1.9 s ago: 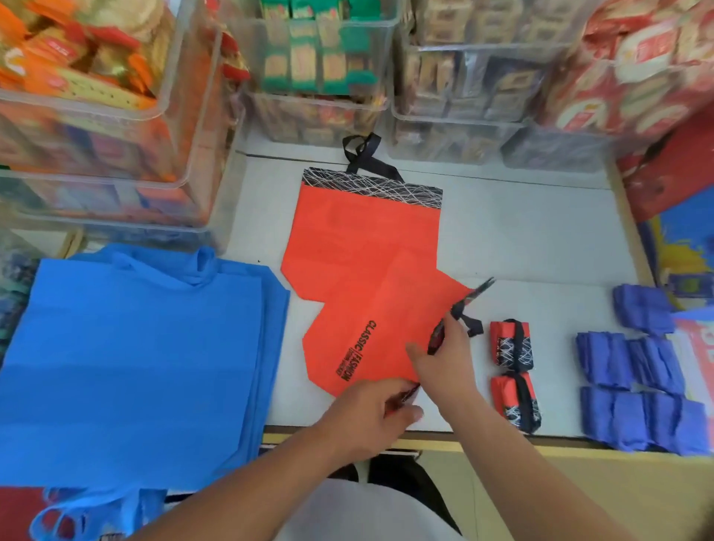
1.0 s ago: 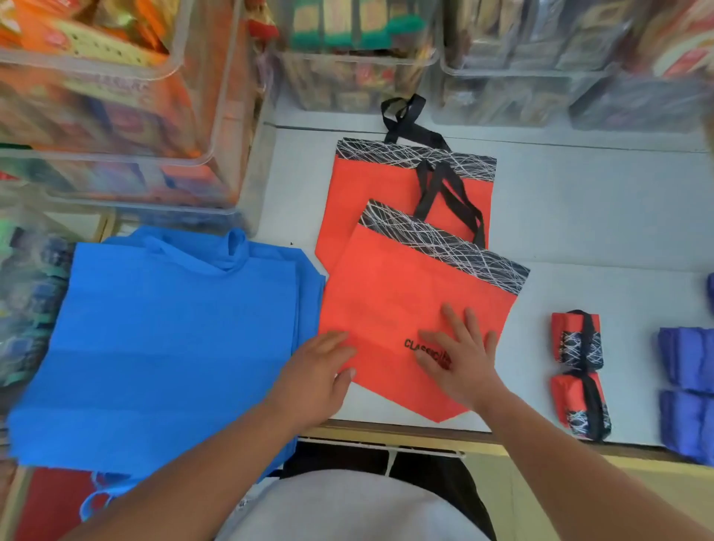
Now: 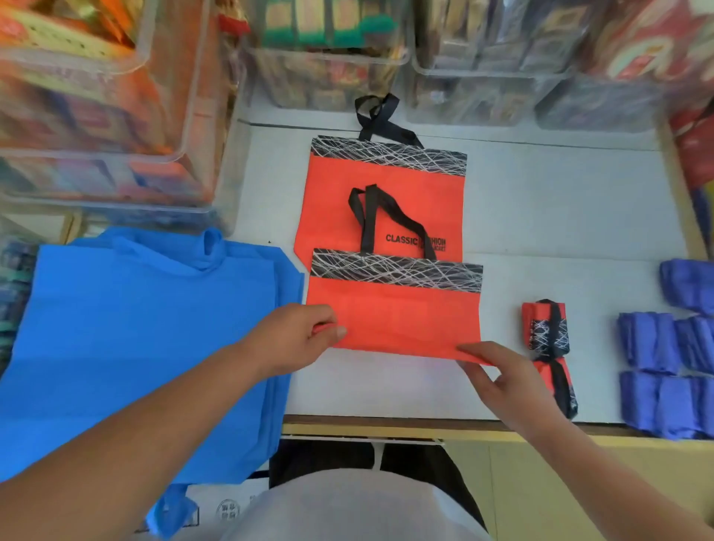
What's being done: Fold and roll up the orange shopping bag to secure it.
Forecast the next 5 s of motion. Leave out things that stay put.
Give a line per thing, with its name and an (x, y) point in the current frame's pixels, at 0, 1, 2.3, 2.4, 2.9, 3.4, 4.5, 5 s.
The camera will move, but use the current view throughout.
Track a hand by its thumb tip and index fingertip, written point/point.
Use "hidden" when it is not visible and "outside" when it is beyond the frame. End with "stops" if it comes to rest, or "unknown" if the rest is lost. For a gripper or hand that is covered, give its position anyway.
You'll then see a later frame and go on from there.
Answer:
orange shopping bag with black handles: (396, 307) (405, 308) (398, 324) (405, 334) (412, 334) (388, 290) (386, 334) (381, 329)
left hand: (344, 329)/(326, 338) (352, 359)/(356, 322) (331, 344)/(333, 348) (337, 337)/(333, 340) (330, 354)/(356, 325) (360, 387)/(361, 361) (367, 331)/(343, 287) (370, 375)/(379, 334)
right hand: (459, 361)/(454, 350) (409, 349)/(410, 318) (454, 361)/(443, 344) (462, 352)/(461, 348) (449, 309)/(479, 300) (408, 232)/(431, 199) (387, 330)/(392, 351) (383, 290)/(386, 280)

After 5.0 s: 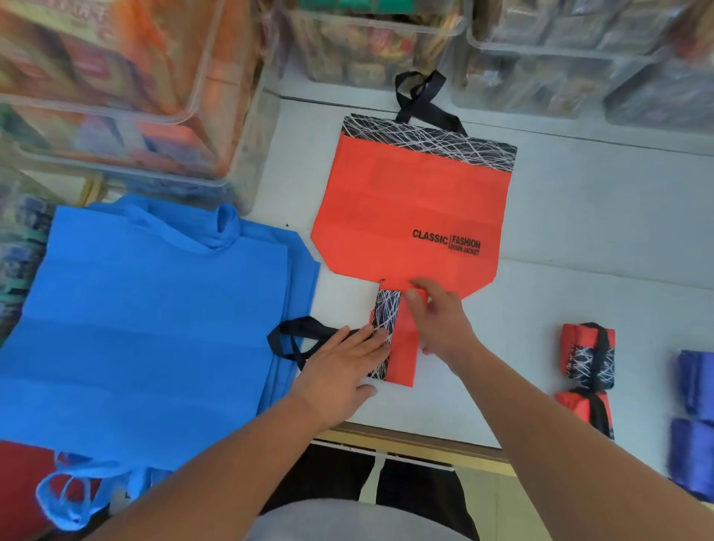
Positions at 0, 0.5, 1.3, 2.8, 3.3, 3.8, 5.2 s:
orange shopping bag with black handles: (396, 335) (396, 330) (404, 346) (414, 343) (409, 344) stops
left hand: (378, 383)/(393, 340) (384, 344)/(380, 337) (374, 380)/(394, 349) (332, 325)/(325, 315) (322, 363)/(324, 358) (349, 319)/(334, 330) (346, 339)/(332, 347)
right hand: (403, 292)/(407, 280) (401, 299)/(410, 312) (409, 328)/(414, 307) (382, 345)/(417, 308) (382, 346)/(416, 307) (383, 341)/(413, 307) (375, 351)/(413, 308)

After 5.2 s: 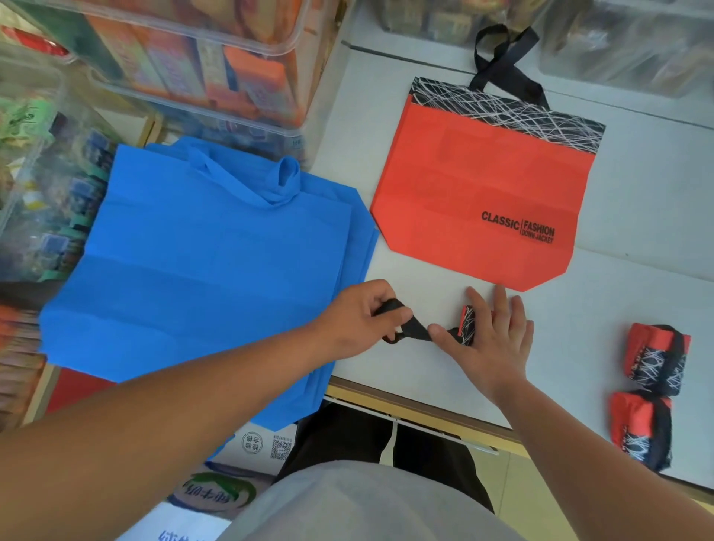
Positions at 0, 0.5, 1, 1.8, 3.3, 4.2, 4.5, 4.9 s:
orange shopping bag with black handles: (467, 326) (467, 325) (467, 327) (473, 335) outside outside outside outside
left hand: (409, 312)/(392, 318) (413, 305)/(404, 320) (412, 314)/(412, 318) (413, 300)/(412, 312) outside outside outside outside
right hand: (436, 327)/(472, 288) (420, 337)/(471, 288) (434, 328)/(474, 289) (478, 319)/(481, 287) outside outside outside outside

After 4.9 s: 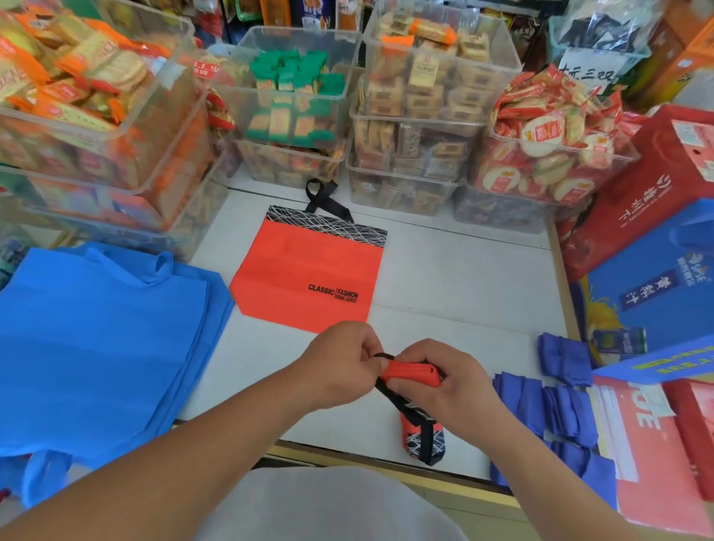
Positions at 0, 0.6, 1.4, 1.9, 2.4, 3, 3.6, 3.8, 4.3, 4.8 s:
orange shopping bag with black handles: (411, 379) (408, 374) (377, 422) (387, 433) stops
orange shopping bag with black handles: (312, 269) (312, 269) (312, 269) (312, 269) (313, 268) (311, 323) (311, 320) (303, 310) (312, 328) (323, 334)
orange shopping bag with black handles: hidden hidden hidden hidden hidden (324, 257) (319, 256) (316, 259) (318, 288) (318, 288)
left hand: (382, 359)/(379, 362) (394, 345)/(392, 351) (382, 415)/(370, 389) (378, 383)/(365, 380) (259, 303)/(249, 295) (256, 394)/(263, 353) (257, 360)/(262, 360) (258, 329)/(253, 337) (239, 311)/(231, 300) (279, 367)/(287, 341)
right hand: (392, 383)/(398, 368) (403, 374)/(397, 369) (423, 396)/(428, 374) (415, 397)/(421, 369) (305, 314)/(316, 313) (314, 371)/(325, 356) (311, 381)/(327, 362) (338, 351)/(346, 339) (351, 316)/(362, 323) (356, 301)/(369, 288)

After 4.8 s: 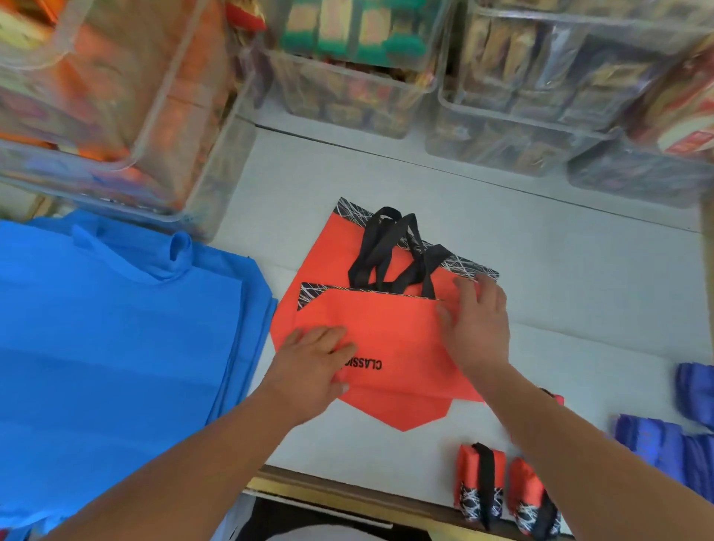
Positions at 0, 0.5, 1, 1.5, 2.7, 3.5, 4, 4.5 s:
orange shopping bag with black handles: (388, 340) (388, 340) (385, 336) (378, 391) (360, 388) (348, 397) (350, 385) (384, 366)
orange shopping bag with black handles: (385, 284) (385, 284) (385, 284) (385, 284) (384, 320) (369, 295) stops
left hand: (340, 396)/(347, 356) (311, 383)/(314, 374) (291, 373)/(309, 364) (298, 373)/(299, 372) (275, 426)/(296, 415) (289, 466)/(300, 427) (320, 414)/(320, 389) (383, 352)/(390, 309)
right hand: (441, 310)/(458, 290) (392, 385)/(395, 344) (431, 400)/(437, 365) (456, 388)/(463, 397) (465, 317)/(465, 308) (370, 389)/(377, 347) (372, 371)/(364, 356) (401, 335)/(411, 346)

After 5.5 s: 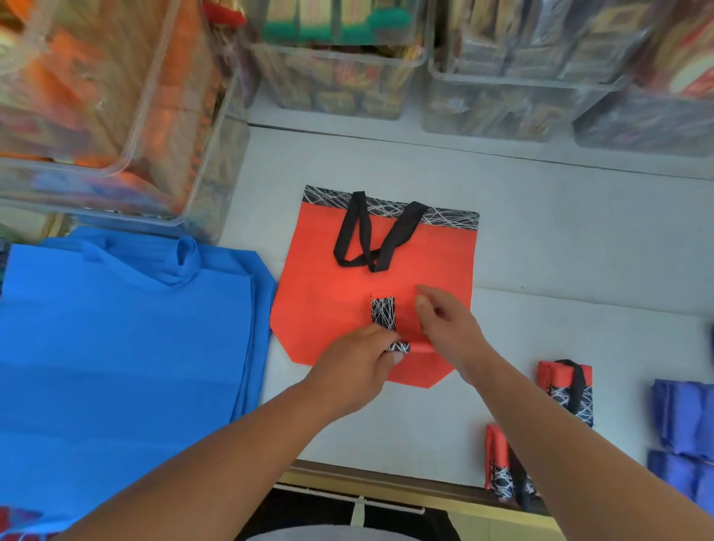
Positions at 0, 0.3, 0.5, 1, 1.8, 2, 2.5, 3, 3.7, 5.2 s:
orange shopping bag with black handles: (398, 331) (393, 316) (387, 310) (389, 313) (380, 402) (382, 401) (376, 404) (379, 397) (369, 404) (381, 402)
left hand: (398, 351)/(400, 342) (384, 305)/(371, 303) (381, 307)/(362, 285) (376, 342)/(383, 301) (369, 396)/(367, 376) (342, 446)/(347, 411) (325, 432)/(328, 417) (346, 441)/(357, 416) (296, 405)/(301, 403) (321, 411)/(319, 420)
right hand: (414, 296)/(411, 292) (404, 307)/(406, 312) (395, 295)/(407, 287) (379, 285)/(394, 282) (393, 410)/(393, 371) (392, 423)/(392, 372) (365, 407)/(387, 361) (367, 406)/(382, 360) (348, 411)/(385, 357) (370, 402)/(377, 365)

